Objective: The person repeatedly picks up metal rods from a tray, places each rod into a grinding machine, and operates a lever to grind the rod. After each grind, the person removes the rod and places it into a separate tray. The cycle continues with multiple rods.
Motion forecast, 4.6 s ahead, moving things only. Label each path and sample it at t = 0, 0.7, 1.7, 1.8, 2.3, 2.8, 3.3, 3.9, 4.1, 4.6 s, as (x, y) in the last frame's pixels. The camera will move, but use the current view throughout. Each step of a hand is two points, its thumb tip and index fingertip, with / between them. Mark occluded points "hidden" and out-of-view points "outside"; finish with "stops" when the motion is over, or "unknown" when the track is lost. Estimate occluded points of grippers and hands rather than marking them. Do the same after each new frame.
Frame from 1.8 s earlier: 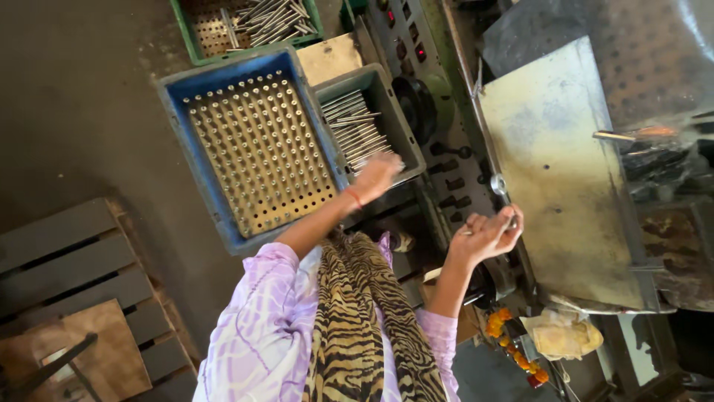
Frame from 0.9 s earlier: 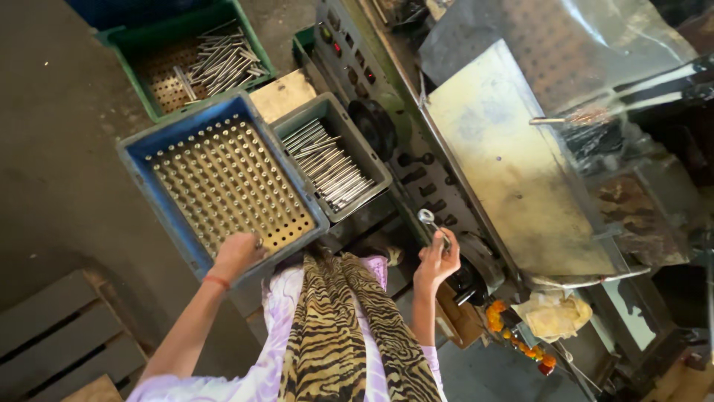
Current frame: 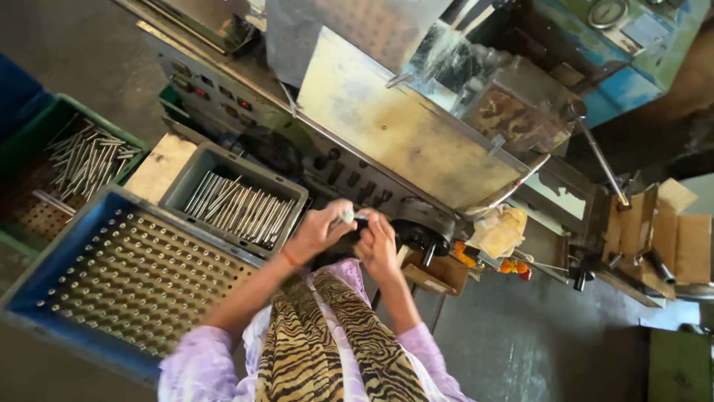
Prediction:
steel ring clamp with screw handle: (349, 216) (384, 186) (383, 172) (380, 174) (372, 197) (402, 197) (487, 135) (431, 45) (425, 50) (414, 32)
steel rod: (338, 221) (374, 189) (375, 178) (364, 196) (346, 221) (391, 201) (483, 131) (442, 64) (436, 74) (439, 39)
steel rod: hidden (450, 34) (450, 34) (450, 34) (450, 34) (450, 34) (450, 34) (450, 34) (440, 52) (449, 38)
long steel tailstock lever: (604, 163) (604, 163) (604, 163) (604, 163) (604, 163) (604, 163) (604, 163) (586, 167) stops
left hand: (353, 224)/(349, 202) (394, 191)/(391, 178) (400, 176)/(394, 170) (395, 179)/(391, 176) (387, 205)/(384, 203) (417, 205)/(413, 193) (495, 140)/(494, 137) (452, 29)/(443, 24) (447, 31)/(438, 30) (448, 23)/(431, 19)
right hand: (376, 217)/(366, 222) (418, 197)/(405, 207) (416, 186)/(409, 191) (409, 194)/(410, 194) (387, 213)/(396, 209) (417, 221)/(420, 217) (494, 163)/(500, 162) (614, 182)/(605, 200) stops

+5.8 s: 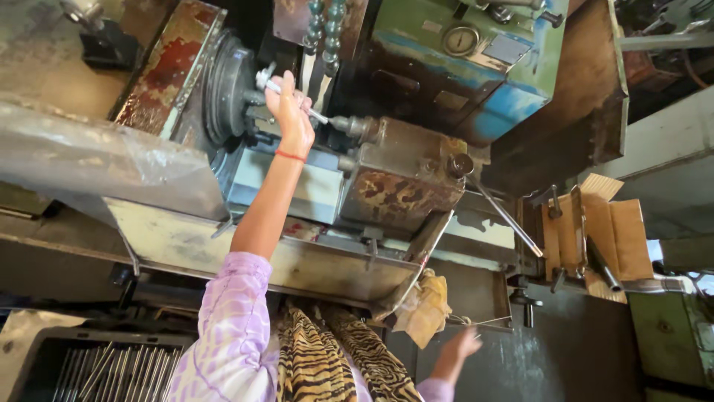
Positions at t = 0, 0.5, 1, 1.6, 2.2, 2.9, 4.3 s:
steel ring clamp with screw handle: (266, 79) (226, 235) (178, 293) (153, 373) (122, 392) (139, 383) (211, 371)
steel rod: (292, 99) (227, 242) (199, 312) (174, 371) (166, 378) outside outside
small metal gauge block: hidden hidden (340, 237) (210, 363) (240, 365) hidden hidden
left hand: (288, 71)/(283, 81) (249, 232)/(246, 247) (164, 284)/(178, 278) (140, 351)/(141, 341) (99, 368)/(99, 389) (142, 380)/(152, 379) outside
right hand: (481, 317)/(478, 325) (459, 314)/(454, 322) (330, 237)/(337, 241) (202, 366)/(207, 362) (262, 347)/(251, 357) (292, 290)/(288, 287) (243, 369)/(244, 360)

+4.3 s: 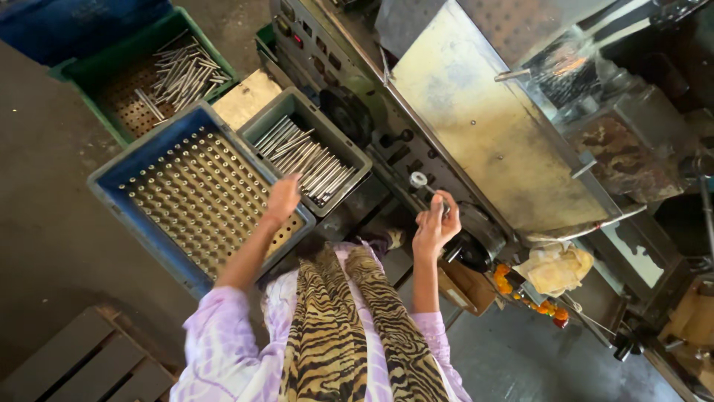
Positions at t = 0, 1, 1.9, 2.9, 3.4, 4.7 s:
steel ring clamp with screw handle: (421, 181) (396, 201) (410, 231) (426, 220) (429, 216) (434, 153)
steel rod: hidden (263, 230) (404, 232) (417, 223) (394, 234) (429, 156)
left hand: (299, 183)/(304, 174) (254, 208)/(263, 215) (408, 243)/(415, 227) (443, 234)/(437, 223) (437, 225)/(435, 222) (439, 168)/(436, 152)
right hand: (438, 197)/(437, 194) (409, 213)/(410, 209) (429, 226)/(415, 242) (445, 246)/(442, 242) (431, 255)/(428, 262) (558, 217)/(561, 227)

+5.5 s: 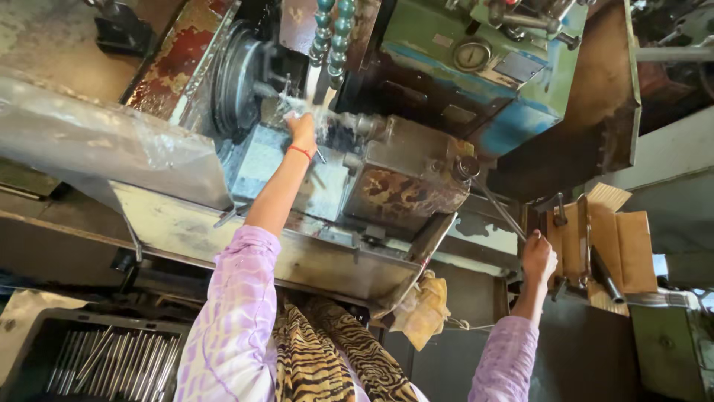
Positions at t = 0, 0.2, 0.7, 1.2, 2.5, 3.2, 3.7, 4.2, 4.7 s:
steel ring clamp with screw handle: hidden hidden (280, 101) (307, 92) (280, 103) (272, 220) (227, 298) (210, 339) (264, 317)
steel ring clamp with screw handle: (295, 116) (295, 115) (297, 117) (298, 94) (285, 98) (279, 97) stops
steel rod: (316, 111) (316, 111) (309, 109) (329, 110) (304, 112) (298, 232) (245, 302) (242, 341) (281, 353)
steel rod: (315, 148) (316, 145) (313, 134) (324, 115) (312, 108) (306, 112) stops
long steel tailstock lever: (502, 211) (500, 210) (498, 215) (500, 208) (500, 208) (498, 266) stops
small metal gauge block: hidden hidden hidden hidden hidden (352, 235) (268, 307) (276, 347) (372, 239)
left hand: (315, 99)/(303, 96) (314, 102)/(308, 98) (310, 100)/(301, 93) (327, 91)/(312, 81) (308, 92)/(288, 87) (267, 206)/(280, 189) (214, 278)/(215, 268) (199, 305)/(193, 317) (276, 307)/(285, 301)
right hand: (536, 221)/(531, 235) (537, 224)/(532, 237) (535, 232)/(531, 245) (543, 225)/(537, 241) (531, 225)/(532, 238) (347, 230)/(359, 237) (264, 304)/(271, 301) (270, 337)/(277, 339) (366, 235)/(377, 237)

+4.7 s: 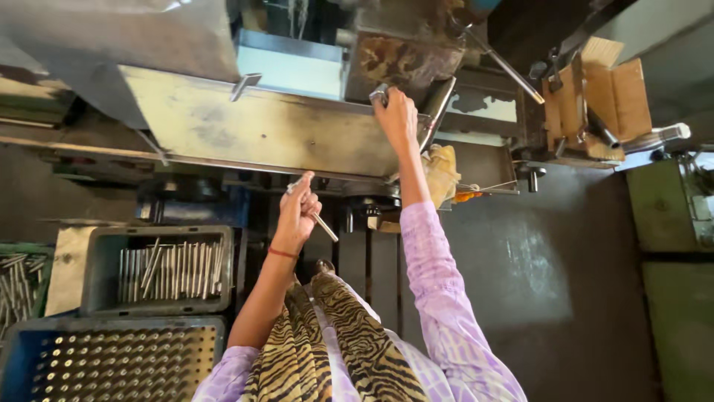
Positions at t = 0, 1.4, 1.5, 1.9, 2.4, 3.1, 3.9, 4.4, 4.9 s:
steel ring clamp with screw handle: (296, 190) (347, 218) (347, 219) (346, 221) (344, 225) (335, 223) (228, 235) (269, 201) (312, 182)
steel rod: (318, 219) (346, 224) (346, 224) (344, 227) (342, 229) (297, 234) (229, 241) (270, 204) (312, 186)
left hand: (304, 179)/(311, 175) (366, 214)/(351, 223) (366, 213)/(354, 219) (364, 218)/(347, 224) (360, 221)/(345, 229) (355, 218)/(344, 220) (242, 229)/(238, 229) (282, 198)/(276, 198) (330, 176)/(321, 186)
right hand: (374, 91)/(385, 95) (379, 201)/(370, 201) (383, 197)/(375, 196) (388, 204)/(378, 201) (380, 213)/(377, 220) (392, 199)/(377, 197) (455, 212)/(439, 207) (430, 172)/(439, 165) (418, 160)/(409, 159)

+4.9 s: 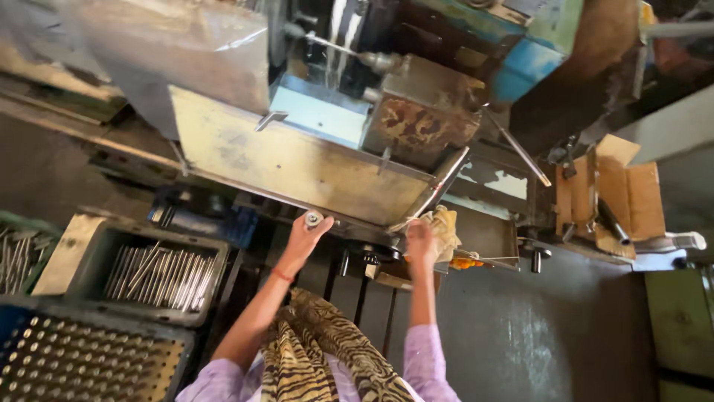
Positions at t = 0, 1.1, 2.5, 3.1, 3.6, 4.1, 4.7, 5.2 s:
steel ring clamp with screw handle: (314, 220) (194, 257) (271, 267) (249, 262) (316, 257) (351, 239) (341, 250) (313, 252)
steel rod: (312, 223) (201, 285) hidden hidden hidden hidden hidden hidden
steel rod: hidden hidden hidden (202, 316) (304, 268) (325, 273) (330, 261) (279, 290)
left hand: (331, 218)/(321, 225) (203, 247)/(208, 254) outside (185, 287)/(202, 270) (321, 261)/(314, 247) (363, 249)/(359, 246) (357, 262)/(349, 251) (326, 262)/(325, 257)
right hand: (420, 219)/(411, 217) (215, 250)/(216, 244) (285, 276)/(288, 268) (270, 271)/(270, 262) (348, 267)/(340, 263) (379, 254)/(378, 259) (370, 267)/(370, 258) (331, 283)/(340, 289)

